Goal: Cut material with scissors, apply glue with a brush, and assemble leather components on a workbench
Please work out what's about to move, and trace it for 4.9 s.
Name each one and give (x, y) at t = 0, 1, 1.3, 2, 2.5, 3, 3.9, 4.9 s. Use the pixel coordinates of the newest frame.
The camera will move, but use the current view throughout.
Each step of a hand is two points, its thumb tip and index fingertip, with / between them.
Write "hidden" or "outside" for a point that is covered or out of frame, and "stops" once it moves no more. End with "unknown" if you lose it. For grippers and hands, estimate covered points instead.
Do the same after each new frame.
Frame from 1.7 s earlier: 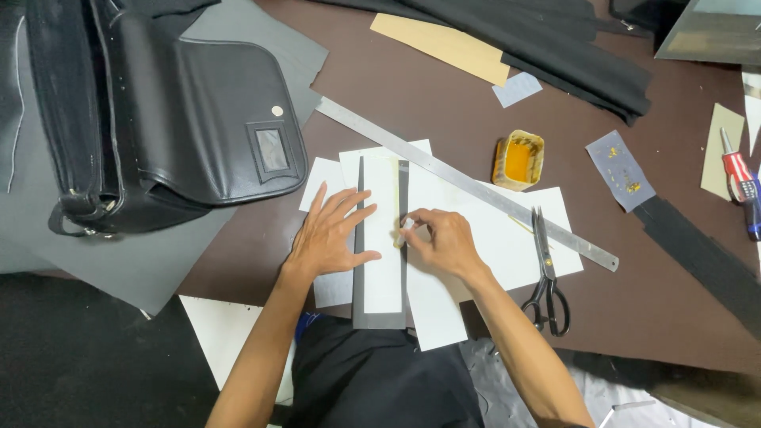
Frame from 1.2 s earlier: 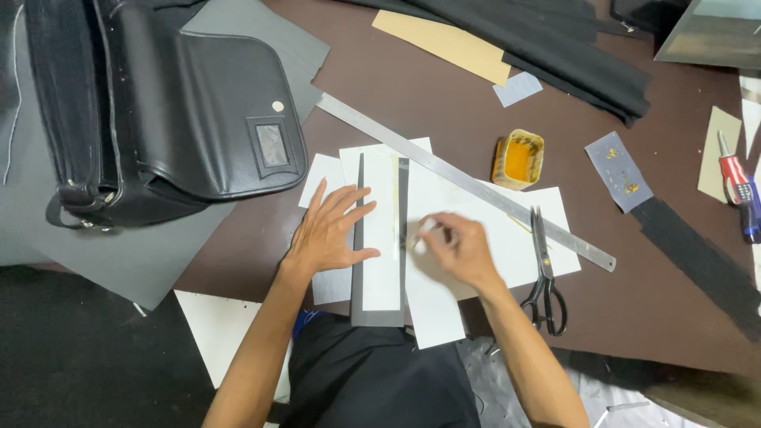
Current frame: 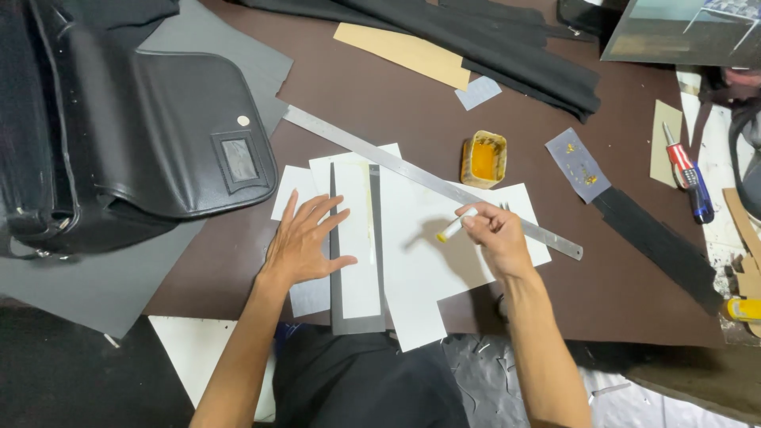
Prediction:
small white glue brush: (457, 225) (383, 244) (382, 296) (350, 320) (378, 320) (507, 180) (513, 176) (344, 172)
left hand: (359, 261)/(349, 213) (358, 262)/(351, 213) (358, 262)/(350, 214) (358, 263)/(349, 214) (357, 263)/(349, 215) (358, 260)/(348, 217) (346, 254)/(344, 241) (352, 277)/(348, 256)
right hand: (463, 221)/(460, 212) (385, 244)/(387, 239) (379, 300)/(385, 291) (346, 324)/(349, 317) (377, 322)/(379, 316) (512, 180)/(521, 178) (520, 176)/(525, 174) (346, 177)/(349, 171)

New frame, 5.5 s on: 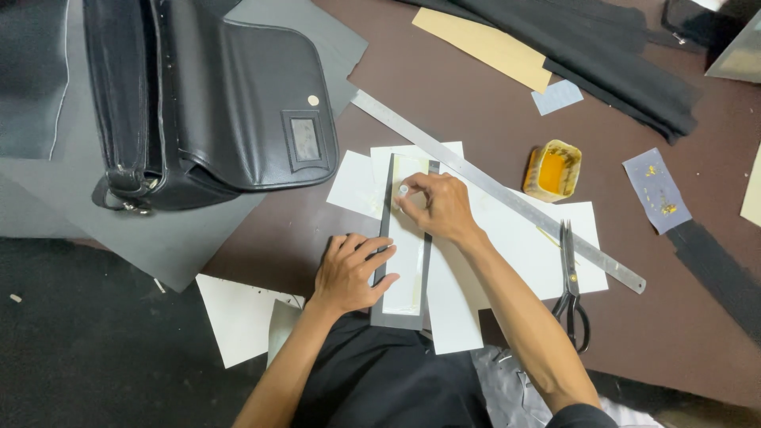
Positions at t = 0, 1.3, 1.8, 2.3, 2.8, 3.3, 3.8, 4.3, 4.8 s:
small white glue brush: (402, 191) (585, 178) (466, 230) (405, 237) (403, 192) (514, 181) (565, 161) (577, 199) (409, 249)
left hand: (396, 273)/(396, 252) (389, 277)/(396, 261) (387, 281)/(388, 270) (385, 282)/(382, 272) (384, 283)/(386, 277) (385, 283)/(386, 279) (388, 281)/(385, 279) (386, 281)/(385, 279) (374, 236)/(370, 228)
right hand: (398, 196)/(404, 192) (587, 178)/(595, 176) (469, 224)/(474, 218) (403, 241)/(409, 234) (402, 195)/(406, 191) (519, 182)/(527, 179) (562, 164)/(572, 161) (591, 199)/(599, 197) (412, 249)/(418, 244)

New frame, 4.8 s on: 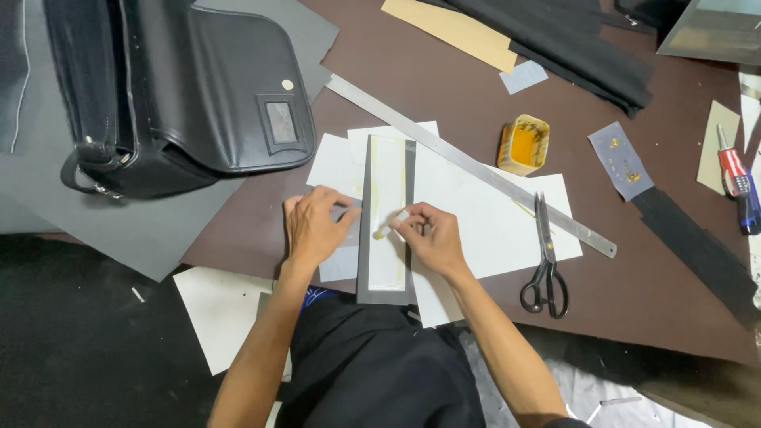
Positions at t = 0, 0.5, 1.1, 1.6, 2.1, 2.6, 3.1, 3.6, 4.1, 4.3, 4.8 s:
small white glue brush: (390, 225) (380, 254) (381, 267) (379, 269) (470, 259) (545, 242) (608, 212) (627, 187) stops
left hand: (355, 214)/(351, 207) (365, 207)/(352, 196) (365, 206)/(351, 196) (366, 206)/(353, 196) (366, 209)/(350, 198) (362, 206)/(356, 201) (360, 213)/(346, 198) (351, 206)/(347, 201) (362, 277)/(356, 287) (363, 288)/(358, 294) (398, 258)/(395, 234)
right hand: (392, 224)/(398, 219) (377, 258)/(381, 252) (378, 272)/(383, 266) (375, 270)/(379, 264) (478, 259)/(479, 252) (542, 257)/(550, 258) (604, 224)/(610, 227) (615, 199)/(640, 196) (459, 301)/(454, 290) (441, 303)/(432, 276) (449, 301)/(436, 283)

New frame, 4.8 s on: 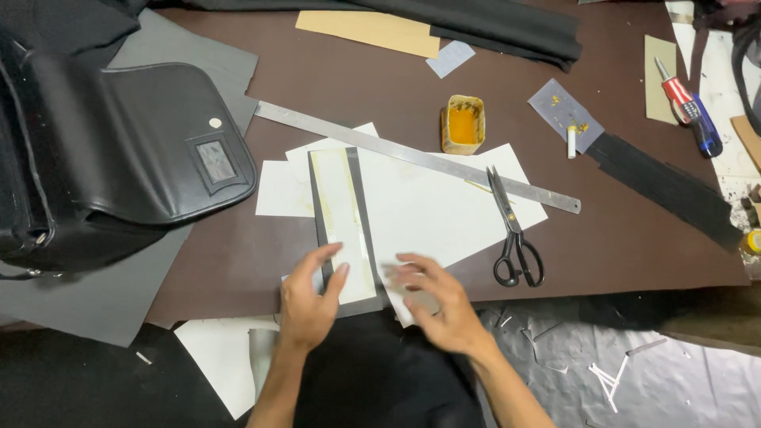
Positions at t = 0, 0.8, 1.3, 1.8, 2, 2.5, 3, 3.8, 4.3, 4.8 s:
left hand: (344, 268)/(340, 245) (422, 266)/(429, 243) (421, 266)/(429, 243) (421, 266)/(429, 244) (421, 267)/(429, 244) (421, 266)/(429, 244) (424, 253)/(419, 231) (393, 265)/(387, 279) (311, 286)/(316, 294) (338, 315)/(317, 322)
right hand: (404, 298)/(388, 283) (469, 219)/(457, 210) (493, 230)/(492, 223) (487, 230)/(500, 216) (480, 242)/(470, 212) (477, 246)/(466, 216) (473, 263)/(458, 220) (392, 307)/(382, 263) (376, 331)/(366, 327) (378, 314)/(363, 325)

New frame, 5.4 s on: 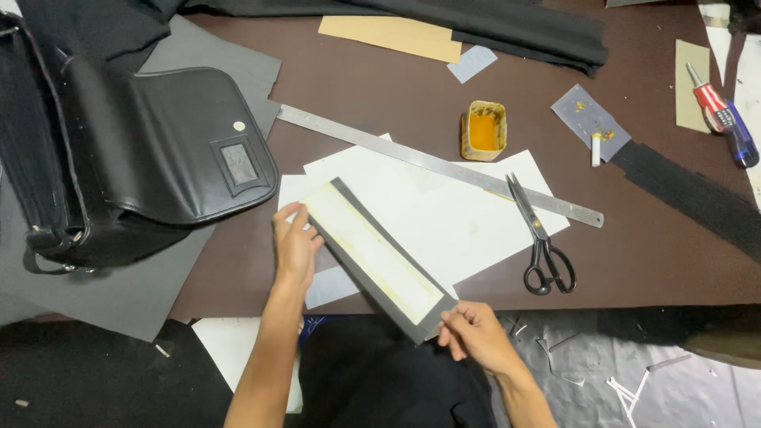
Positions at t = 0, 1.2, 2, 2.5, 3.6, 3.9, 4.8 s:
white cardboard strip: (372, 252) (384, 258) (374, 260) (365, 263) (348, 271) (350, 272) (465, 181)
left hand: (301, 209)/(302, 204) (282, 265)/(277, 257) (277, 263)/(265, 251) (281, 267)/(260, 251) (281, 282)/(247, 268) (291, 284)/(256, 269) (378, 267)/(355, 261)
right hand: (442, 313)/(442, 338) (473, 275)/(476, 255) (467, 278)/(475, 251) (461, 279)/(471, 251) (305, 340)/(319, 327) (301, 328)/(303, 324) (561, 208)/(580, 214)

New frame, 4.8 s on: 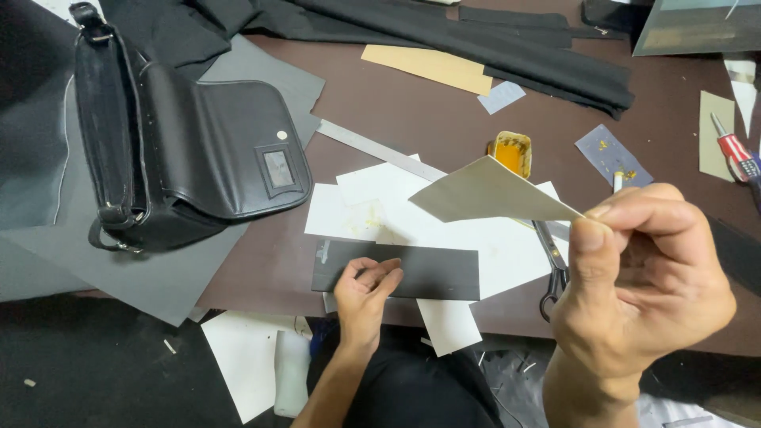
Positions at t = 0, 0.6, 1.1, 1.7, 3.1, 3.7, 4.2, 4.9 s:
white cardboard strip: (493, 195) (483, 233) (437, 241) (398, 267) stops
left hand: (398, 274)/(377, 267) (397, 269)/(373, 260) (321, 275)/(299, 266) (315, 278)/(297, 280) (315, 278)/(293, 288) stops
right hand: (585, 216)/(602, 225) (608, 267)/(607, 270) (556, 257)/(553, 259) (478, 293)/(475, 299) (475, 287)/(472, 292) (475, 292)/(475, 296) stops

